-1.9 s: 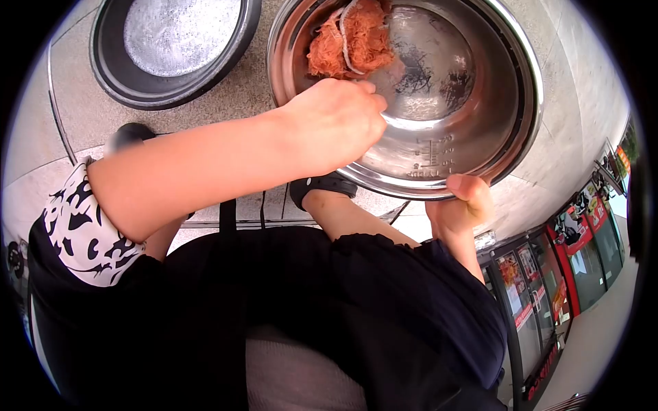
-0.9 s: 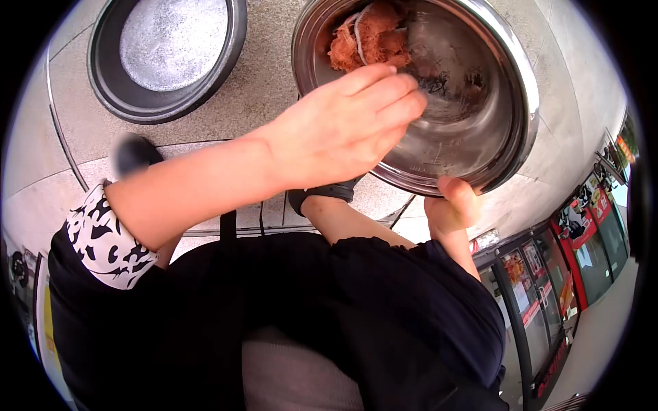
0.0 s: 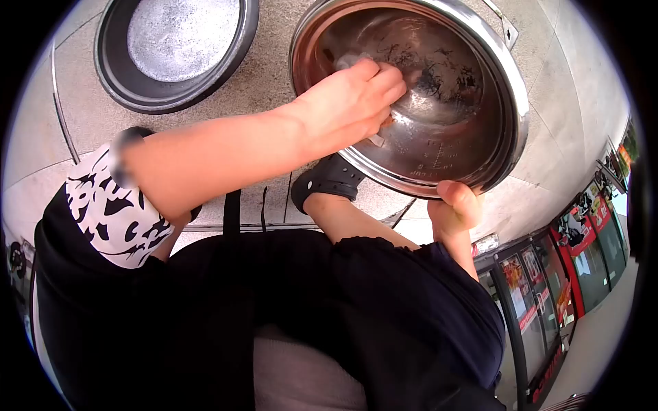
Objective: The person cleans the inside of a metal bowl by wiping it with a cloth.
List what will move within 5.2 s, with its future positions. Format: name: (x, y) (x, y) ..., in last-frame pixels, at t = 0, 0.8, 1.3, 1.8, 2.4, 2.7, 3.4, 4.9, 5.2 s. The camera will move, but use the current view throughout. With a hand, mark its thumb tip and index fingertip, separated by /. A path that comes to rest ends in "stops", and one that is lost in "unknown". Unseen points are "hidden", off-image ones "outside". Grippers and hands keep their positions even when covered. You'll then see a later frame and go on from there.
stainless steel bowl: (408, 90) (394, 93) (414, 101) (446, 78) (496, 67) (478, 60) (432, 58) (357, 71) (356, 69)
orange cloth: (372, 108) (352, 128) (372, 95) (419, 87) (468, 84) (464, 98) (429, 89) (371, 56) (366, 52)
left hand: (362, 119)/(372, 106) (331, 133)/(344, 120) (335, 43)/(356, 9) (360, 76)/(358, 44) (433, 107)/(413, 81) (378, 44)/(374, 25) (377, 93)/(385, 58) (321, 107)/(312, 98) (317, 107)/(312, 96)
right hand: (450, 188)/(463, 130) (467, 164)/(459, 149) (504, 124)/(475, 100) (496, 200)/(465, 133) (493, 169)/(488, 121) (522, 161)/(499, 115) (436, 142)/(420, 127) (401, 146)/(388, 149) (400, 143)/(388, 144)

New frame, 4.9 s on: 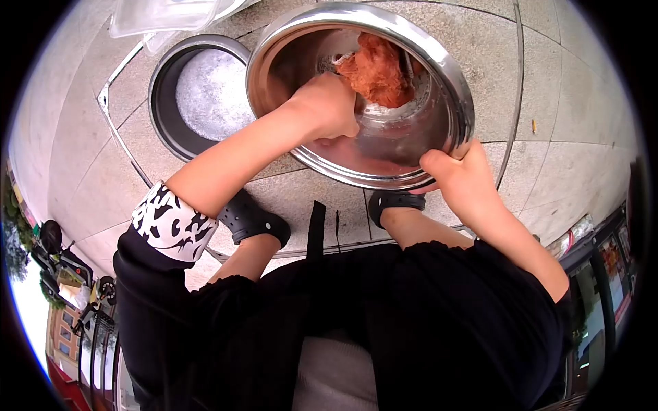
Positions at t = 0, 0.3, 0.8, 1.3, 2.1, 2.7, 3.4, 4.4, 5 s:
orange cloth: (378, 72) (373, 70) (369, 69) (374, 70) (391, 64) (389, 62) (381, 69) (376, 87) (369, 92)
left hand: (353, 134)/(345, 128) (349, 135)/(345, 126) (352, 121)/(349, 124) (359, 125)/(355, 128) (376, 131)/(367, 137) (390, 128)/(388, 135) (348, 129)/(348, 131) (331, 141)/(330, 142) (331, 151)/(322, 156)
right hand: (424, 151)/(417, 157) (421, 149)/(415, 152) (419, 150)/(415, 154) (421, 152)/(410, 159) (423, 151)/(407, 154) (423, 152)/(406, 141) (422, 152)/(412, 155) stops

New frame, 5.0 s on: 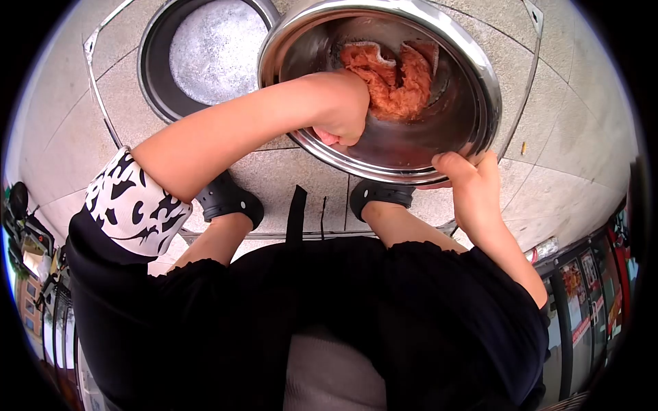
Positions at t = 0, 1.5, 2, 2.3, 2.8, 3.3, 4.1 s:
stainless steel bowl: (379, 88) (412, 60) (427, 59) (422, 60) (390, 88) (380, 90) (389, 93)
orange cloth: (393, 82) hidden (425, 126) (339, 23) (340, 42) (341, 59) (344, 58)
left hand: (338, 134)/(328, 137) (373, 86)/(389, 74) (416, 127)/(431, 116) (353, 101)/(356, 90) (416, 65)/(428, 47) (416, 110)/(418, 104) (431, 108)/(428, 103)
right hand: (442, 155)/(428, 150) (459, 139)/(441, 134) (481, 118)/(452, 122) (476, 133)/(457, 128) (460, 146)/(441, 138) (450, 142)/(434, 141) (458, 147)/(453, 159)

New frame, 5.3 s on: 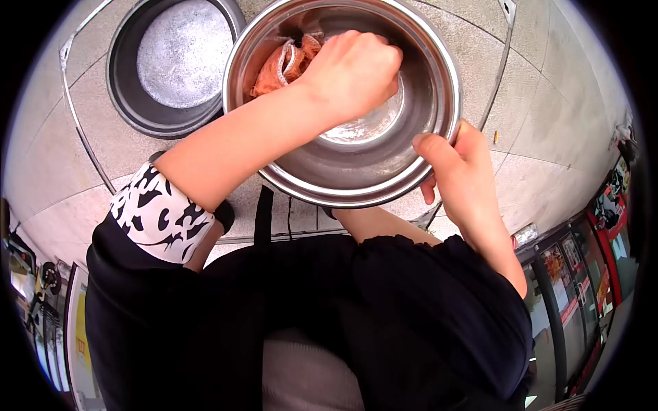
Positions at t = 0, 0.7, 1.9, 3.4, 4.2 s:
stainless steel bowl: (342, 99) (338, 106) (333, 111) (352, 110) (340, 84)
orange cloth: (286, 66) (289, 85) (287, 90) (314, 98) (306, 92)
left hand: (386, 87)/(380, 81) (390, 99)/(383, 93) (379, 104)/(373, 99) (361, 127)/(372, 108) (372, 69)/(366, 67)
right hand: (420, 139)/(418, 147) (419, 140)/(419, 147) (414, 140)/(413, 144) (418, 120)/(417, 122) (411, 60)/(413, 42)

